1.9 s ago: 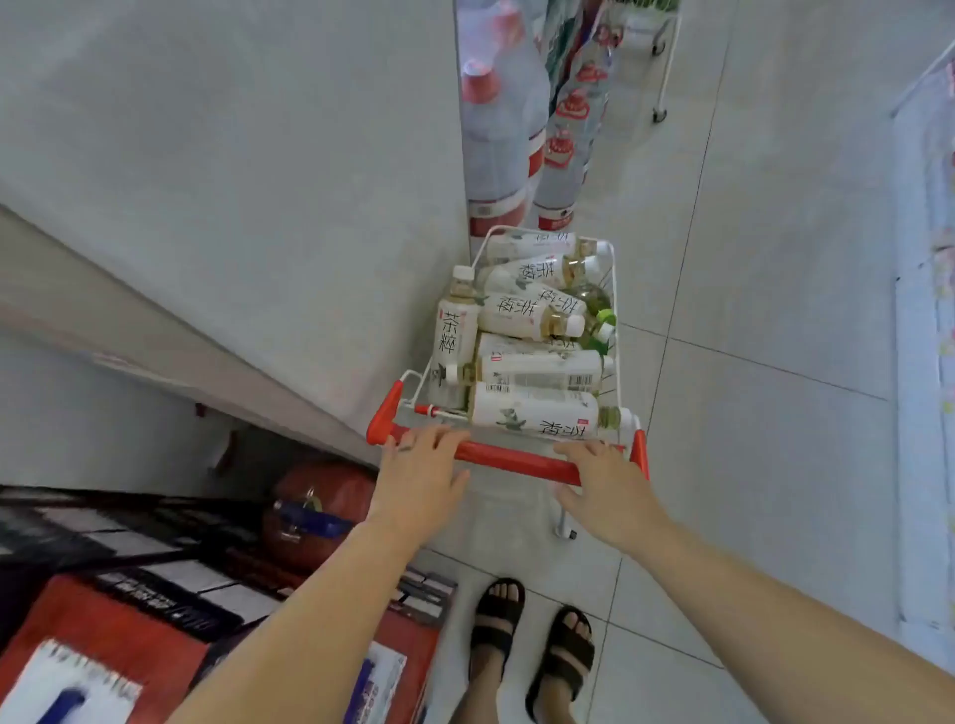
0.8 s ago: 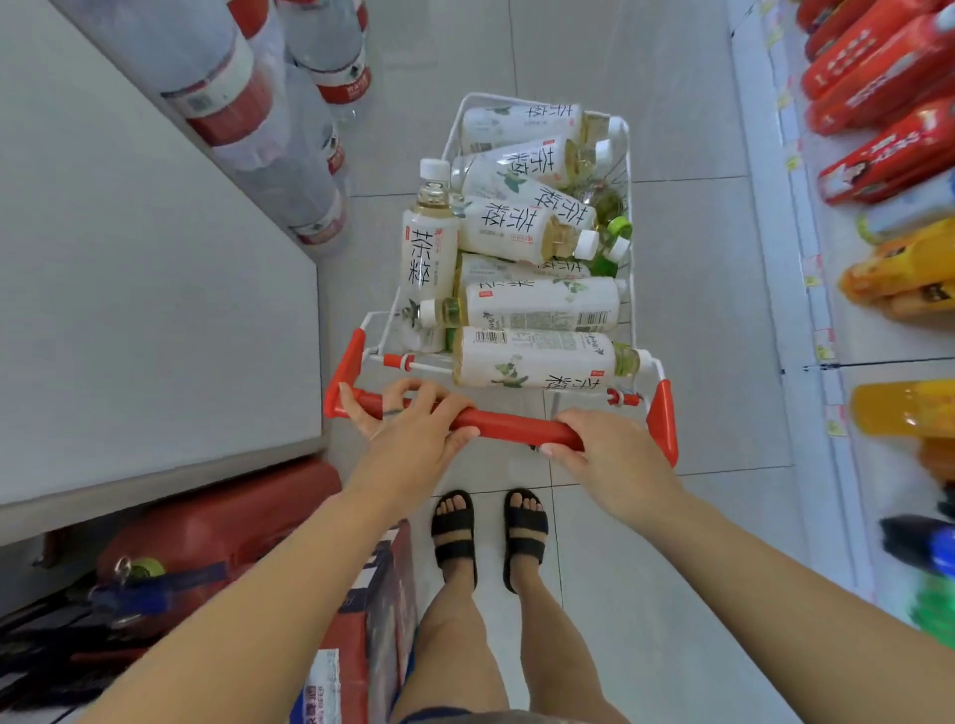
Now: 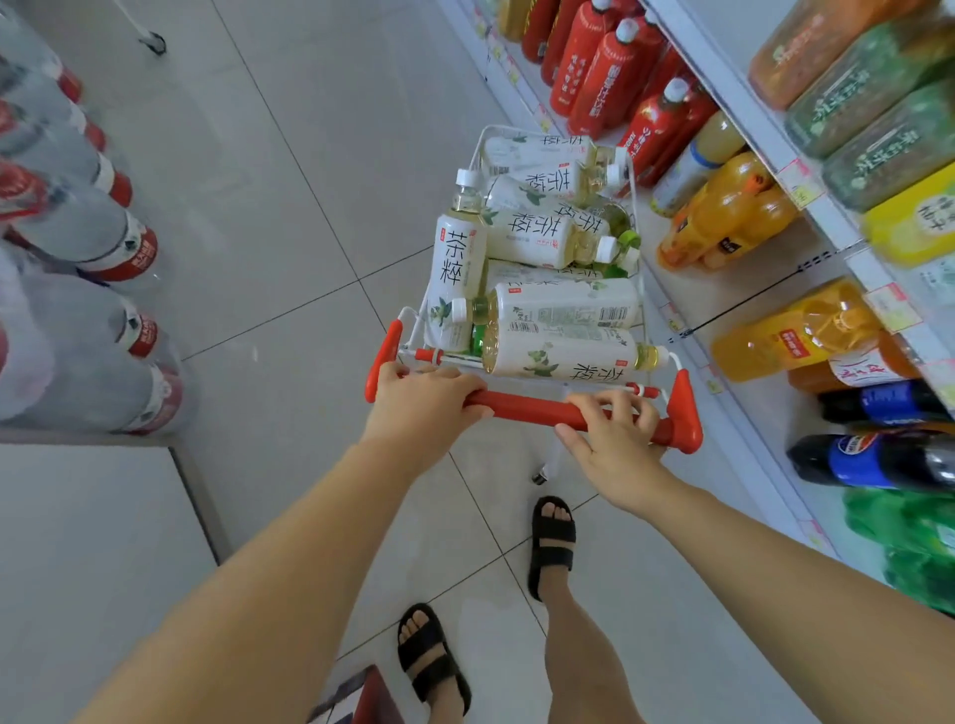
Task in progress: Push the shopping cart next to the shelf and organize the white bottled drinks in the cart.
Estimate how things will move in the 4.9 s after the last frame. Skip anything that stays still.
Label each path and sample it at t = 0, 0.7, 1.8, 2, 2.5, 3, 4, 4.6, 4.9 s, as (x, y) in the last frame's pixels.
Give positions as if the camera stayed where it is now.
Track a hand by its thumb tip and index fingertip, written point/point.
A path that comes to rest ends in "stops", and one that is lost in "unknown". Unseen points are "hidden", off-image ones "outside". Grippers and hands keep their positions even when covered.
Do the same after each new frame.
white wire shopping cart with red handle: (540, 291) (566, 123) (545, 85) (534, 81) stops
white-label tea bottle: (567, 351) (567, 351) (633, 43) (631, 53) (598, 15) (592, 71) hidden hidden hidden
white-label tea bottle: (545, 239) (545, 239) (545, 239) (545, 239) (545, 239) (535, 51) hidden hidden hidden
left hand: (489, 395)/(481, 388) (548, 167)/(555, 173) (626, 42)/outside (616, 38)/outside outside outside unknown
right hand: (560, 418)/(561, 397) (624, 176)/(620, 171) (648, 38)/(649, 34) (643, 27)/(652, 24) outside outside unknown

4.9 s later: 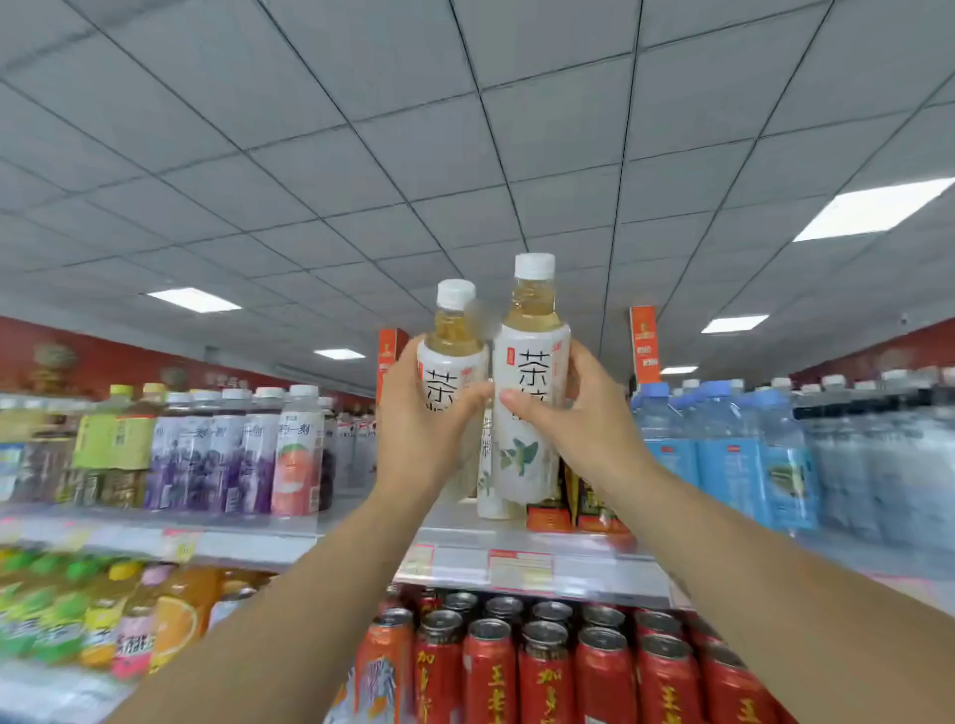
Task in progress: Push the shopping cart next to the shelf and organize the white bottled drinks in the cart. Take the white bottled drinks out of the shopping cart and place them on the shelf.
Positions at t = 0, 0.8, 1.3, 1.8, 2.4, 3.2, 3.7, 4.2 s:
white-label tea bottle: (530, 385) (483, 458) (473, 455) (477, 453) (481, 455) hidden hidden hidden
white-label tea bottle: (451, 391) (390, 449) (397, 452) (437, 450) (439, 449) hidden hidden hidden
left hand: (496, 383)/(470, 348) (427, 424)/(411, 415) (414, 492)/(410, 426) (452, 486)/(437, 427) (454, 483)/(445, 439) outside unknown
right hand: (500, 394)/(533, 337) (453, 439)/(478, 414) (460, 490)/(452, 427) (473, 490)/(455, 430) (468, 494)/(462, 432) outside unknown

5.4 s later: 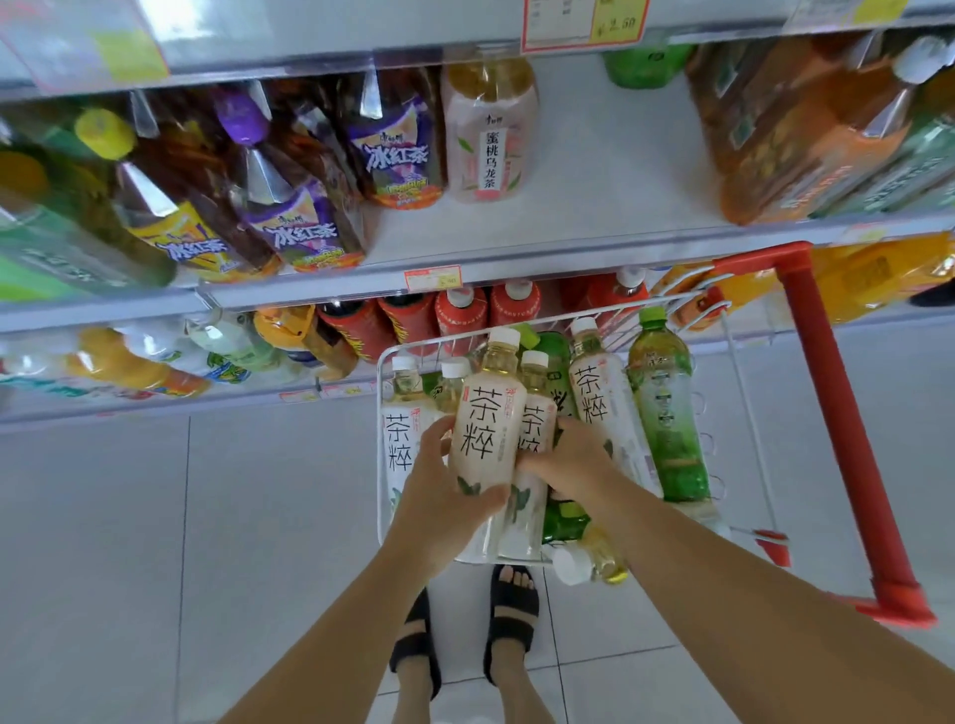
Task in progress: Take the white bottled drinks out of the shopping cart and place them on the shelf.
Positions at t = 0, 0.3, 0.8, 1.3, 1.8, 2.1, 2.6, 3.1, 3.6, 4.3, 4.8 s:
white-label tea bottle: (485, 445) (429, 455) (302, 464) hidden hidden hidden hidden hidden hidden hidden hidden
white-label tea bottle: (528, 455) (520, 460) (517, 386) hidden hidden hidden hidden hidden hidden hidden hidden
white-label tea bottle: (604, 555) (604, 555) (604, 555) hidden hidden hidden hidden hidden hidden (625, 566) (674, 554)
left hand: (511, 488)/(469, 413) (461, 496)/(412, 420) (385, 511)/(290, 389) unknown
right hand: (504, 466)/(521, 447) (489, 458)/(541, 434) (495, 414)/(541, 330) unknown

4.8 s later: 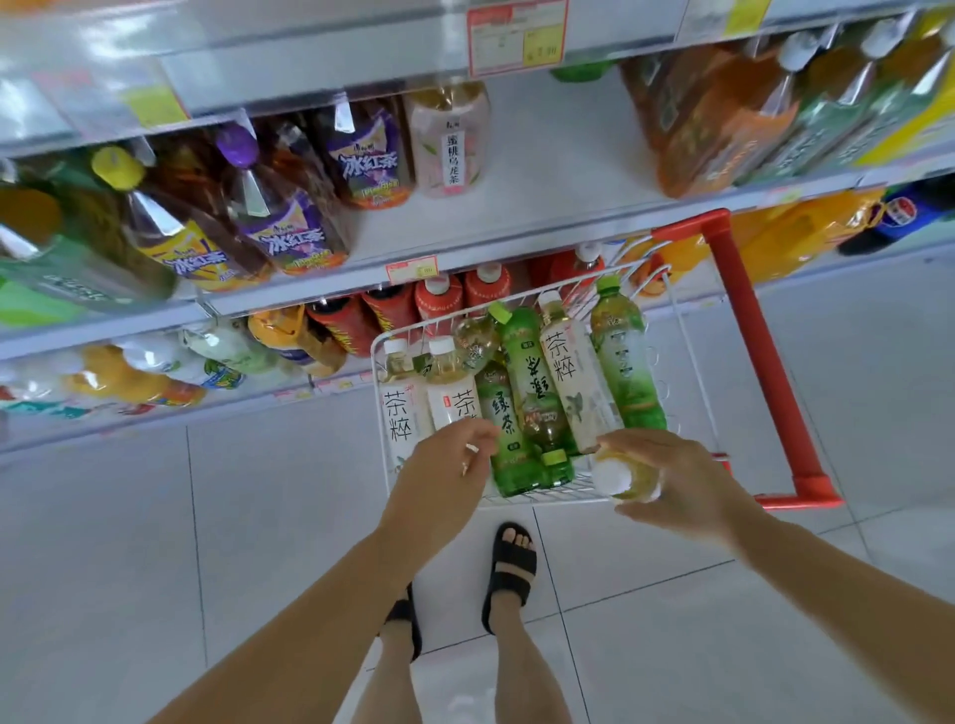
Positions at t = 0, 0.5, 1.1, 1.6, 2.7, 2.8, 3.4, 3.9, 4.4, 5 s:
white-label tea bottle: (634, 475) (538, 354) (412, 404) (409, 377) hidden hidden hidden hidden hidden hidden
white-label tea bottle: (576, 376) (578, 373) (579, 370) (580, 415) hidden hidden hidden hidden hidden hidden
left hand: (488, 439)/(506, 428) (558, 420)/(517, 320) (442, 429)/(397, 380) (450, 422)/(387, 343) unknown
right hand: (621, 516)/(595, 446) (513, 352)/(529, 312) (556, 402)/(597, 350) (567, 456)/(569, 407) unknown

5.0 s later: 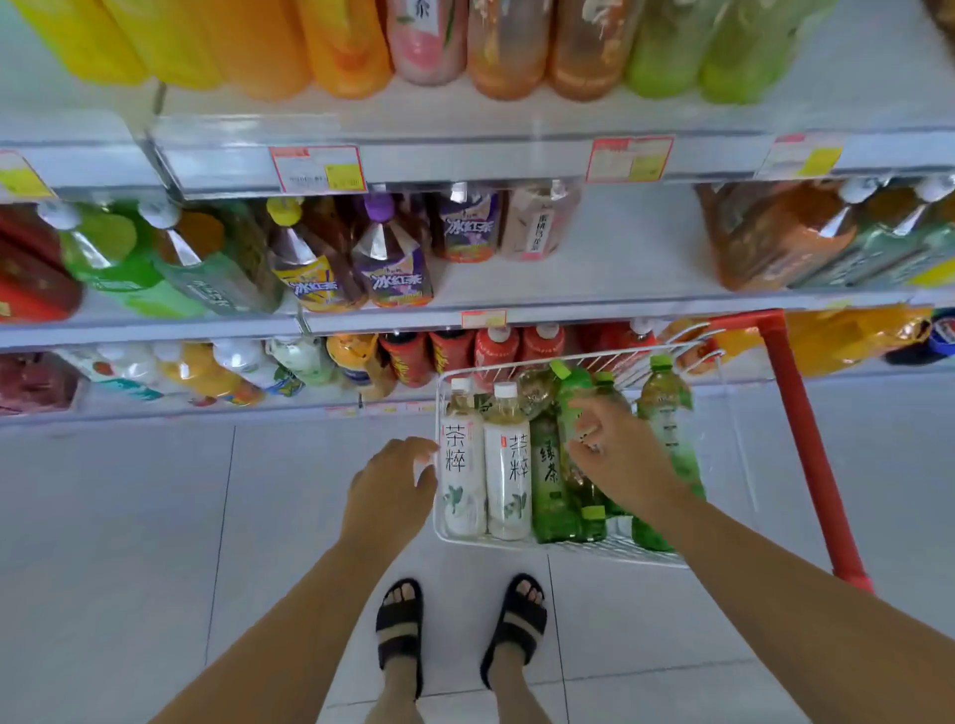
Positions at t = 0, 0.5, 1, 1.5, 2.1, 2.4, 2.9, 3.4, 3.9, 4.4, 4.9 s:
white-label tea bottle: (463, 463) (463, 463) (460, 430) (512, 443) hidden hidden hidden hidden hidden hidden hidden
white-label tea bottle: (507, 464) (507, 455) (586, 438) (585, 445) (798, 200) hidden hidden hidden hidden hidden hidden
left hand: (425, 464)/(436, 442) (443, 470)/(446, 437) (486, 450)/(434, 408) (526, 486)/(516, 421) (658, 276)/(612, 56) unknown
right hand: (565, 439)/(565, 399) (482, 468)/(511, 443) (563, 441)/(590, 421) (567, 444)/(588, 430) (707, 212)/(807, 114) unknown

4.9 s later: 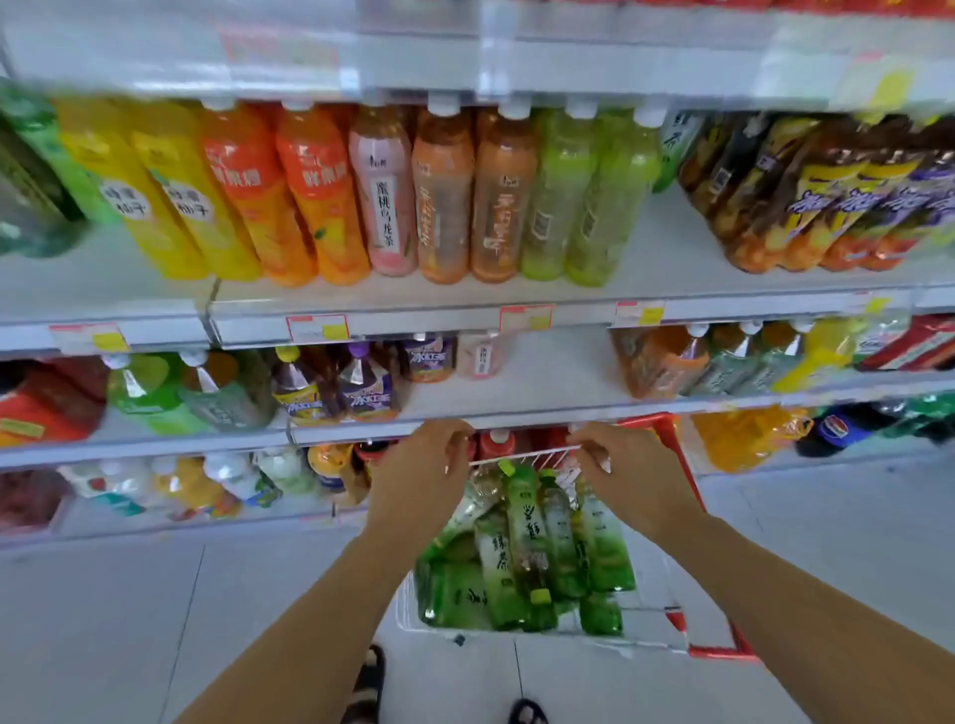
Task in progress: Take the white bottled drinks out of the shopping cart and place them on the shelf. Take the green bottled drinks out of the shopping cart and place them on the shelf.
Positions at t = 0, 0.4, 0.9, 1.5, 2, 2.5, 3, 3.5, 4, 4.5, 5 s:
green tea bottle with green cap: (604, 537) (604, 537) (593, 515) (584, 515) (582, 518) (618, 476) (805, 303) (786, 189) (728, 169) (723, 147) (718, 139)
green tea bottle with green cap: (470, 505) (470, 505) (465, 498) (487, 502) (497, 530) (543, 452) (722, 302) (740, 186) (695, 170) (691, 153) (670, 126)
left hand: (461, 433)/(472, 424) (476, 538)/(487, 523) (478, 519)/(476, 492) (498, 532)/(472, 489) (509, 541)/(486, 514) (551, 470)/(532, 435) (720, 320)/(687, 278) (742, 188)/(712, 183) (699, 199)/(663, 156) (675, 245)/(667, 213) (666, 228)/(673, 192)
right hand: (580, 447)/(563, 440) (599, 536)/(606, 507) (576, 531)/(609, 509) (569, 533)/(599, 512) (564, 530)/(590, 515) (601, 483)/(605, 472) (763, 321)/(783, 291) (758, 199)/(766, 168) (691, 205)/(734, 167) (682, 238)/(677, 200) (674, 244)/(667, 221)

